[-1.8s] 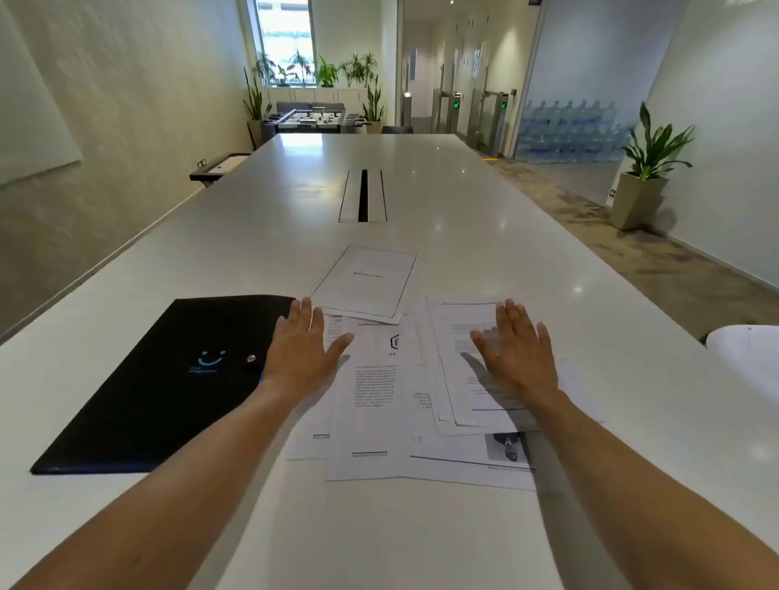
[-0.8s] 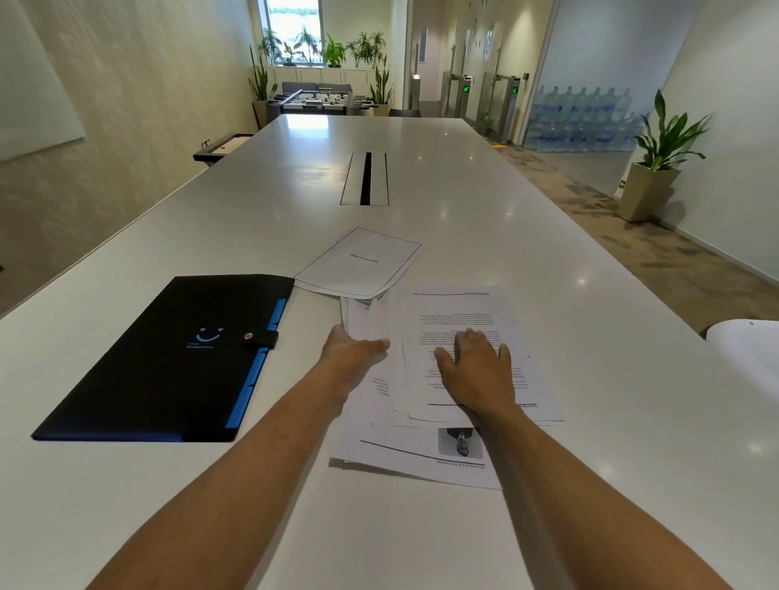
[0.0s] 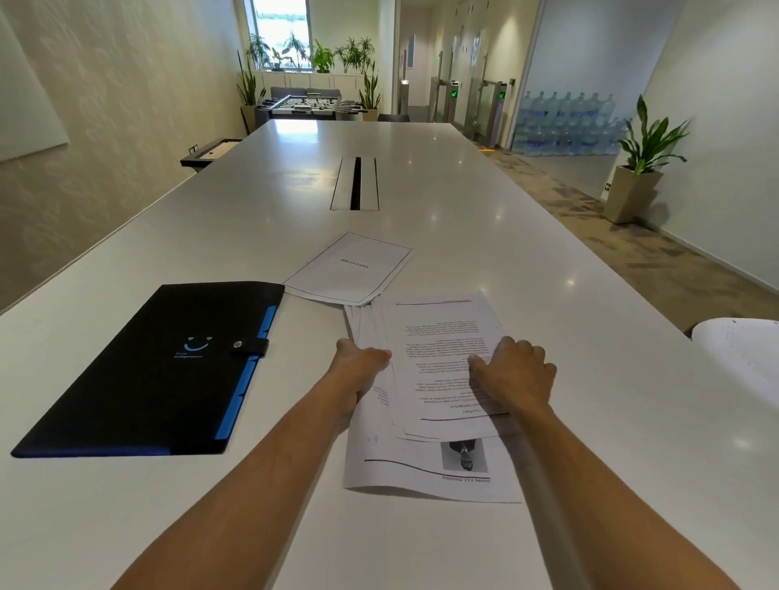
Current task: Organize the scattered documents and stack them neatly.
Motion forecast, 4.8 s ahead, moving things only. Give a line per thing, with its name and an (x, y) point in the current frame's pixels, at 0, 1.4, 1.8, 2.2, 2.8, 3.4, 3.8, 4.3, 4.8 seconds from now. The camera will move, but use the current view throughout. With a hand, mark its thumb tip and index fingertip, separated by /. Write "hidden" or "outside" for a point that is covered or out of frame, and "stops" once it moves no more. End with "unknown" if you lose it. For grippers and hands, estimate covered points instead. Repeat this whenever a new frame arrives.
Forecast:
stack of printed documents: (432, 387) (444, 283) (440, 280) (435, 273) (433, 258) (431, 273) (428, 271) (434, 275) (440, 273)
left hand: (391, 355)/(365, 349) (403, 235)/(368, 193) (397, 237)/(375, 218) (391, 220)/(365, 194) (385, 224)/(375, 212) (388, 205)/(369, 168) (360, 183)/(363, 165) (362, 250)/(361, 236) (365, 293)/(372, 299)
right hand: (474, 354)/(501, 351) (495, 251)/(521, 214) (486, 270)/(502, 240) (487, 257)/(522, 211) (487, 236)/(508, 208) (485, 226)/(524, 164) (498, 199)/(524, 170) (493, 270)/(494, 266) (490, 302)/(489, 305)

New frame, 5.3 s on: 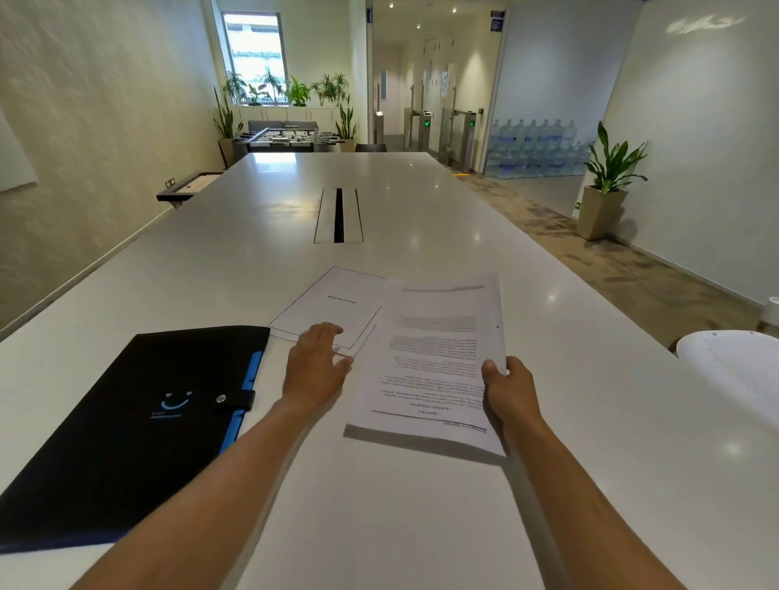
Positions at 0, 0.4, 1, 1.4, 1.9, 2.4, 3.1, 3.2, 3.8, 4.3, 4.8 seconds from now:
stack of printed documents: (435, 361) (433, 376) (431, 377) (430, 377) (426, 383) (426, 374) (368, 290) (371, 307) (371, 307) (379, 376) (381, 394)
bordered bibliography title sheets: (337, 304) (337, 304) (346, 300) (345, 303) (428, 352) (428, 357) (363, 284) (366, 305) (368, 307) (378, 371) (380, 389)
left hand: (348, 356)/(340, 329) (357, 358)/(342, 327) (332, 352)/(351, 327) (335, 319)/(337, 328) (449, 409)/(448, 406) (458, 411)/(447, 402) (324, 282)/(311, 262) (330, 284)/(307, 261) (329, 301)/(327, 302) (318, 349)/(312, 347) (329, 383)/(314, 350)
right hand: (488, 361)/(485, 362) (482, 375)/(485, 378) (480, 376)/(484, 377) (479, 374)/(484, 376) (491, 366)/(478, 383) (480, 379)/(479, 380) (432, 317)/(431, 302) (426, 315)/(434, 282) (427, 321)/(425, 303) (434, 365)/(436, 345) (426, 387)/(442, 346)

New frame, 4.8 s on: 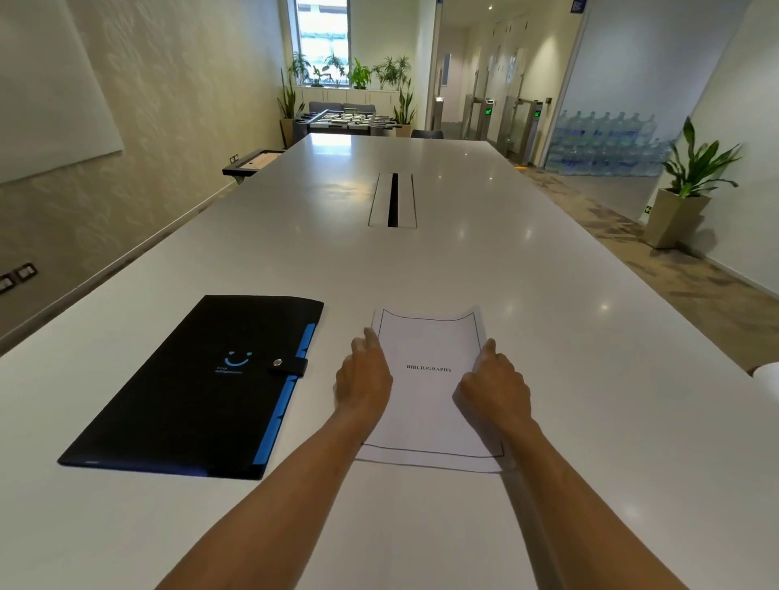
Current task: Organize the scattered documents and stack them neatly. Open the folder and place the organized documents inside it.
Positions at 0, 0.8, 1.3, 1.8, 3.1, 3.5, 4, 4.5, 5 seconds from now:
black folder with blue dividers: (212, 378) (213, 379) (217, 382) (220, 383) (217, 366) (220, 363) (225, 372) (238, 372) (257, 371)
left hand: (377, 362)/(366, 329) (301, 342)/(305, 323) (260, 377)/(255, 346) (265, 380)/(256, 344) (290, 346)/(242, 289) (262, 349)/(247, 293) (280, 351)/(288, 296) (314, 358)/(304, 355) (373, 380)/(325, 365)
right hand: (475, 379)/(494, 341) (377, 360)/(382, 342) (272, 373)/(286, 372) (279, 372)/(285, 365) (315, 352)/(311, 342) (320, 350)/(315, 341) (323, 341)/(337, 331) (467, 358)/(498, 356) (463, 359)/(490, 369)

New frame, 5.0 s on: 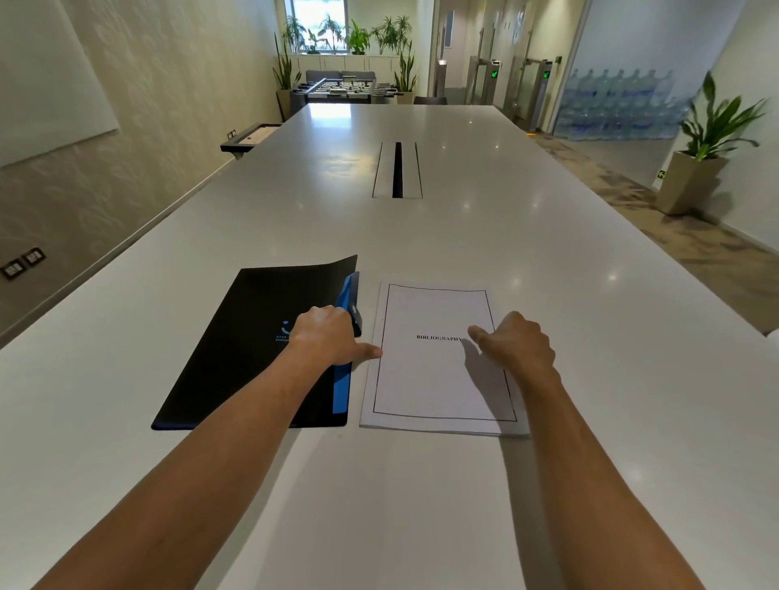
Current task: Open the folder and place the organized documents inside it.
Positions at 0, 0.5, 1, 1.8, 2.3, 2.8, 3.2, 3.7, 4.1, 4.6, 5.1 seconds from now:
black folder with blue dividers: (268, 344) (268, 343) (268, 344) (268, 344) (267, 343) (283, 337) (317, 339) (370, 345) (386, 350) (391, 354) (395, 354)
stack of printed documents: (439, 350) (439, 349) (440, 349) (440, 349) (444, 337) (440, 295) (410, 312) (429, 340) hidden hidden hidden
bordered bibliography title sheets: (439, 344) (439, 345) (440, 344) (439, 344) (443, 332) (440, 290) (406, 308) (428, 338) hidden hidden hidden
left hand: (383, 350)/(334, 337) (380, 351)/(334, 338) (380, 351)/(335, 335) (381, 350)/(335, 337) (361, 351)/(331, 331) (337, 317)/(337, 304) (369, 314)/(368, 303) (431, 310)/(425, 294) (442, 314)/(438, 311) (465, 340)/(464, 300) (457, 351)/(452, 335)
right hand: (472, 327)/(501, 336) (483, 314)/(503, 338) (489, 328)/(504, 328) (488, 336)/(490, 344) (498, 333)/(497, 327) (495, 286)/(501, 270) (456, 299)/(459, 279) (416, 310)/(429, 300) unknown

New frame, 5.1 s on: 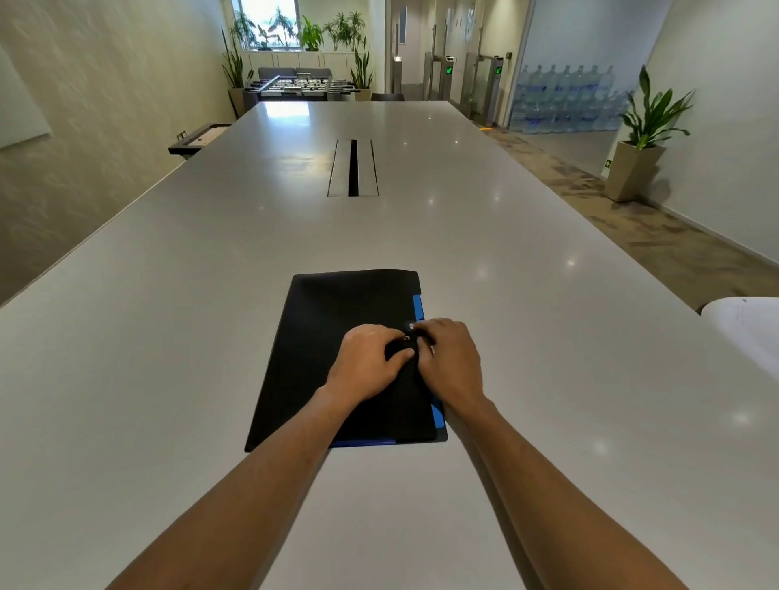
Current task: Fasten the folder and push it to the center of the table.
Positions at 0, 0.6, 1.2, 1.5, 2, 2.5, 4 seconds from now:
black folder with blue dividers: (351, 355) (350, 355) (350, 354) (351, 354) (350, 341) (317, 247) (289, 223)
left hand: (412, 347)/(407, 331) (408, 347)/(409, 331) (394, 334)/(393, 319) (351, 362)/(318, 324) (303, 339)/(278, 322) (270, 251)/(263, 240) (283, 254)/(270, 244)
right hand: (419, 336)/(416, 322) (414, 350)/(407, 336) (426, 351)/(430, 330) (415, 370)/(441, 370) (406, 351)/(425, 345) (370, 264)/(386, 253) (316, 254)/(325, 250)

